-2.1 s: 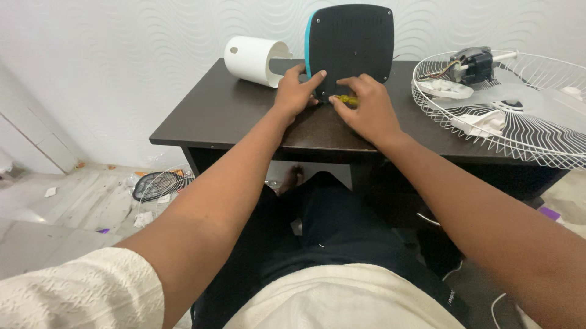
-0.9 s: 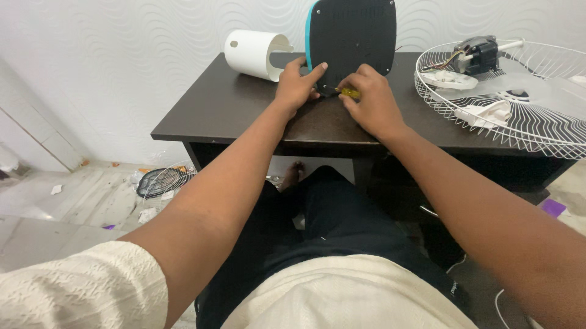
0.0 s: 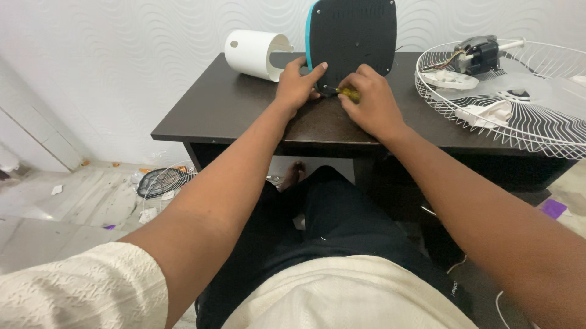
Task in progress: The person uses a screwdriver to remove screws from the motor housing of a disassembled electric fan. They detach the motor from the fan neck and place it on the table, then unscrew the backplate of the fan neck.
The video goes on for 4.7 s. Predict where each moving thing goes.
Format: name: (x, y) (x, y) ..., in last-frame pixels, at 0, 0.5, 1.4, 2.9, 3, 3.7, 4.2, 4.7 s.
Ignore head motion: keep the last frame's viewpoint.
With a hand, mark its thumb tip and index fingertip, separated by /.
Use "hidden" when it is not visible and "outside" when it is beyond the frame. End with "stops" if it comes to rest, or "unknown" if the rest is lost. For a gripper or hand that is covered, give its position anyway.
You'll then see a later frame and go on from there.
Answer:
left hand: (326, 64)/(318, 64) (327, 64)/(318, 61) (320, 57)/(310, 67) (321, 59)/(311, 70) (320, 59)/(310, 70) (317, 79)/(312, 64) (324, 95)/(326, 86) (326, 94)/(320, 87)

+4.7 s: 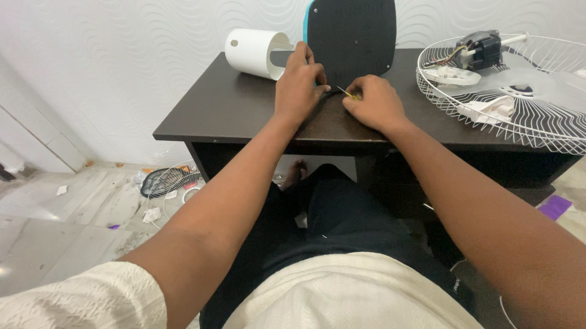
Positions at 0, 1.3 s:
yellow-handled screwdriver: (349, 94) (354, 76)
right hand: (347, 102)/(350, 95) (353, 80)/(353, 81)

